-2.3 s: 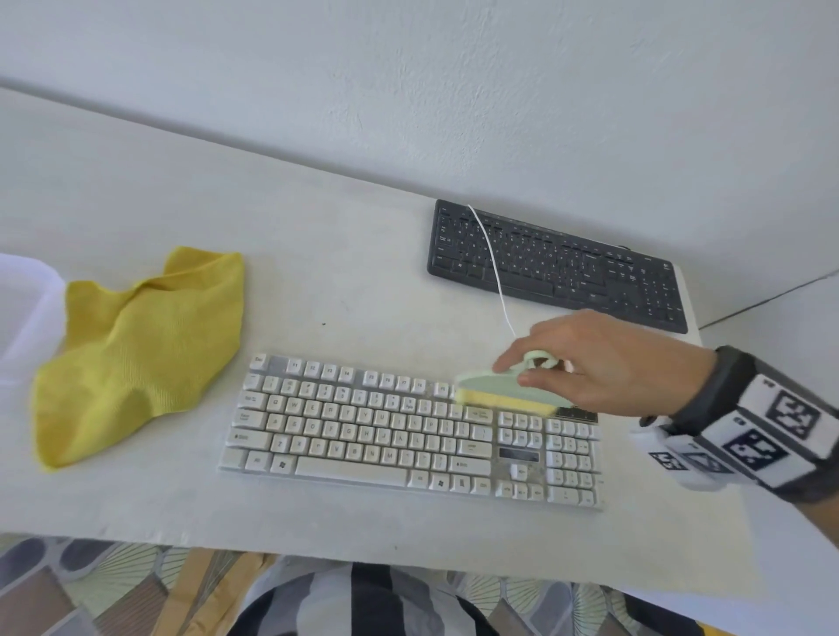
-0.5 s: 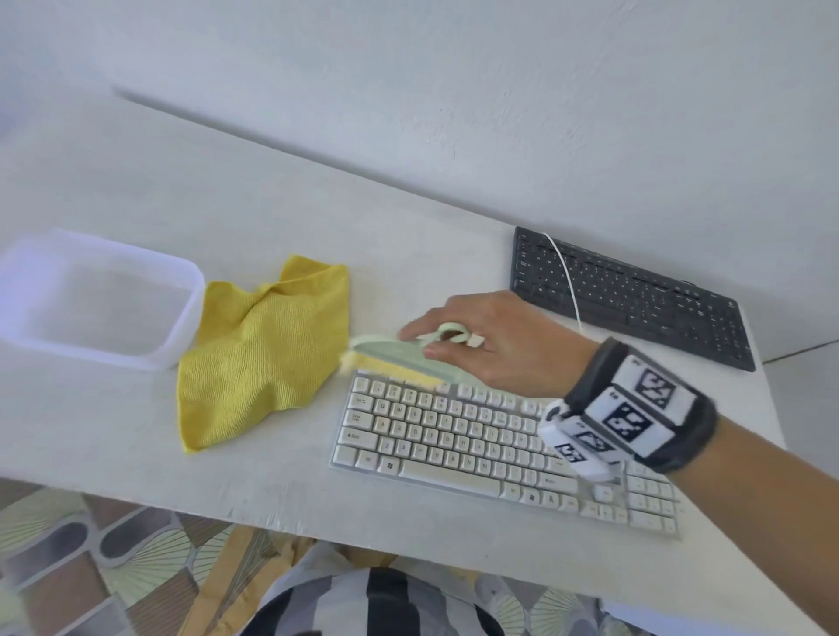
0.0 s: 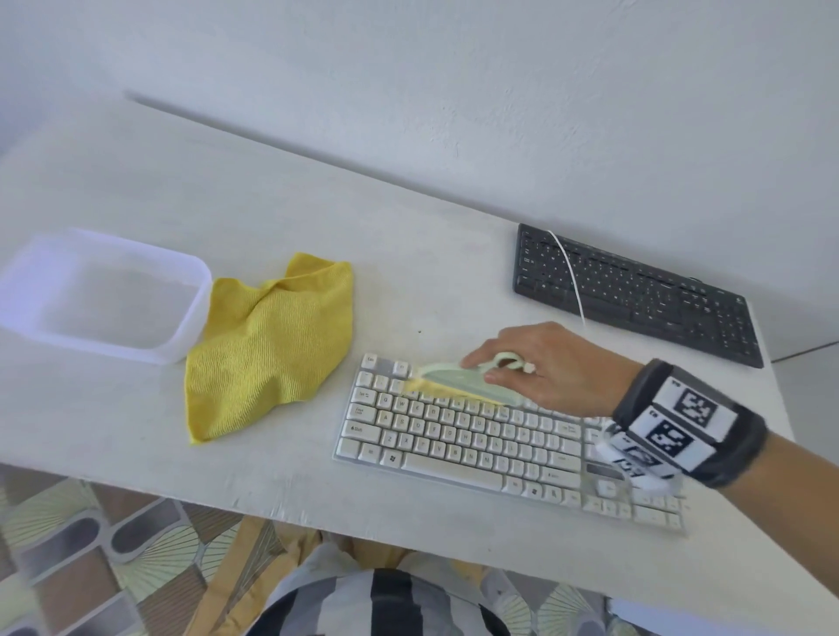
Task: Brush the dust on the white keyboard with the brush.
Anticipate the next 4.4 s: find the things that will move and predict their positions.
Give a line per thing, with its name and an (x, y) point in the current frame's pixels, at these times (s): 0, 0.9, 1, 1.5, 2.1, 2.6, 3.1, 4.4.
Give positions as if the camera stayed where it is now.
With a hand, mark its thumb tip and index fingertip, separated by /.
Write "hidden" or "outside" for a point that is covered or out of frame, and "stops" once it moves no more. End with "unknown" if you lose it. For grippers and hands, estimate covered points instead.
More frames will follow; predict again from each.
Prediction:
pale green brush with yellow bristles: hidden hidden hidden hidden (749, 462) (721, 521) (726, 530) (736, 376)
white keyboard: (509, 442) (509, 442) (509, 442) (509, 442) (509, 442) (509, 442) (512, 440) (517, 397)

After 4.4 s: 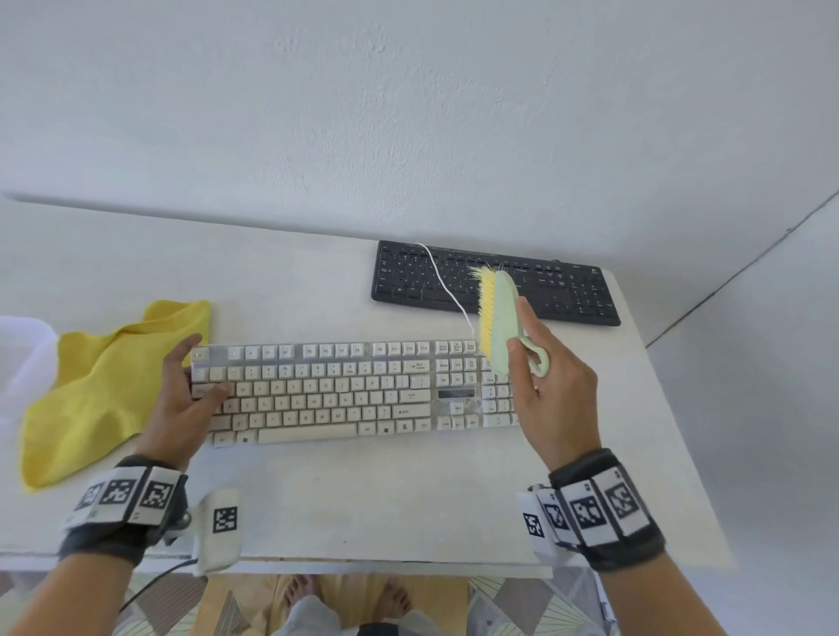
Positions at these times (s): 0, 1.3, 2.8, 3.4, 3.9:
pale green brush with yellow bristles: (499, 321) (500, 413) (479, 340) (463, 382) (486, 408)
left hand: (224, 383)/(204, 337) (235, 370)/(204, 329) (231, 372)/(206, 328) (238, 369)/(204, 328) (240, 371)/(207, 330)
right hand: (518, 343)/(524, 303) (512, 399)/(501, 356) (496, 369)/(503, 320) (474, 391)/(468, 342) (501, 391)/(487, 353)

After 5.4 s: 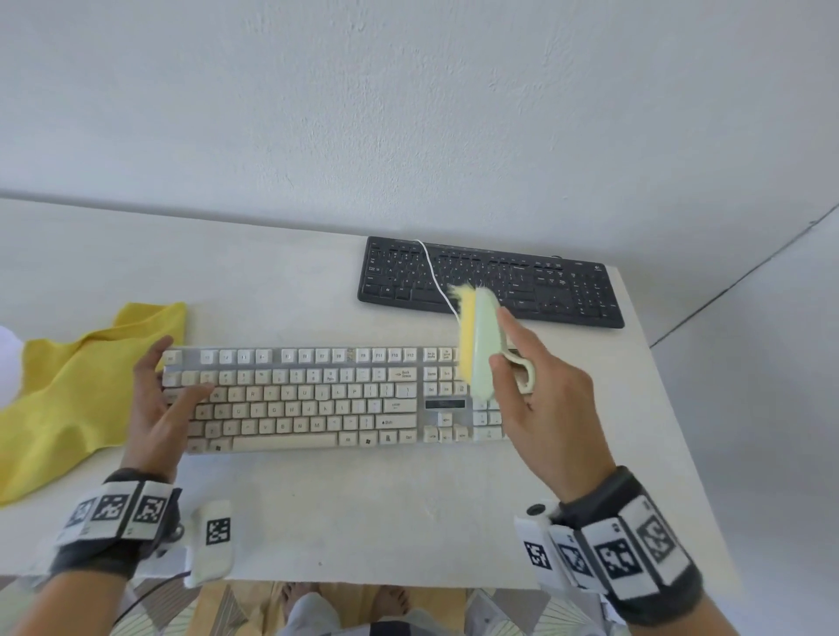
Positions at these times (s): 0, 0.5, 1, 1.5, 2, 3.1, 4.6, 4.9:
pale green brush with yellow bristles: (481, 341) (452, 368) (449, 417) (433, 393) (424, 398) (491, 447) (484, 409) (491, 336)
right hand: (495, 360)/(496, 311) (467, 383)/(465, 334) (454, 414)/(441, 367) (443, 403)/(437, 355) (426, 430)/(423, 376) (505, 441)/(498, 393) (518, 459)/(475, 413) (513, 363)/(522, 318)

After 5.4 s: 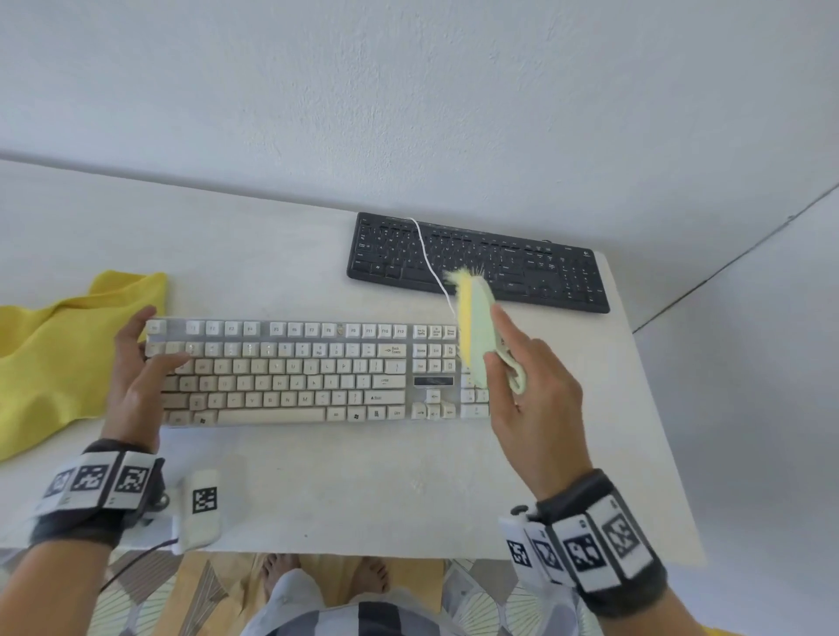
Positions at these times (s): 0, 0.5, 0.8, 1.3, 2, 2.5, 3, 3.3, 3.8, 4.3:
pale green brush with yellow bristles: (477, 328) (469, 368) (480, 346) (465, 387) (455, 385) (472, 382) (468, 380) (479, 340) (468, 383) (425, 390)
right hand: (492, 358)/(497, 311) (480, 371)/(480, 326) (496, 362)/(499, 319) (475, 391)/(473, 347) (499, 426)/(443, 402) (518, 422)/(469, 390) (478, 387)/(476, 344) (497, 367)/(501, 322) (482, 381)/(479, 340) (455, 388)/(417, 378)

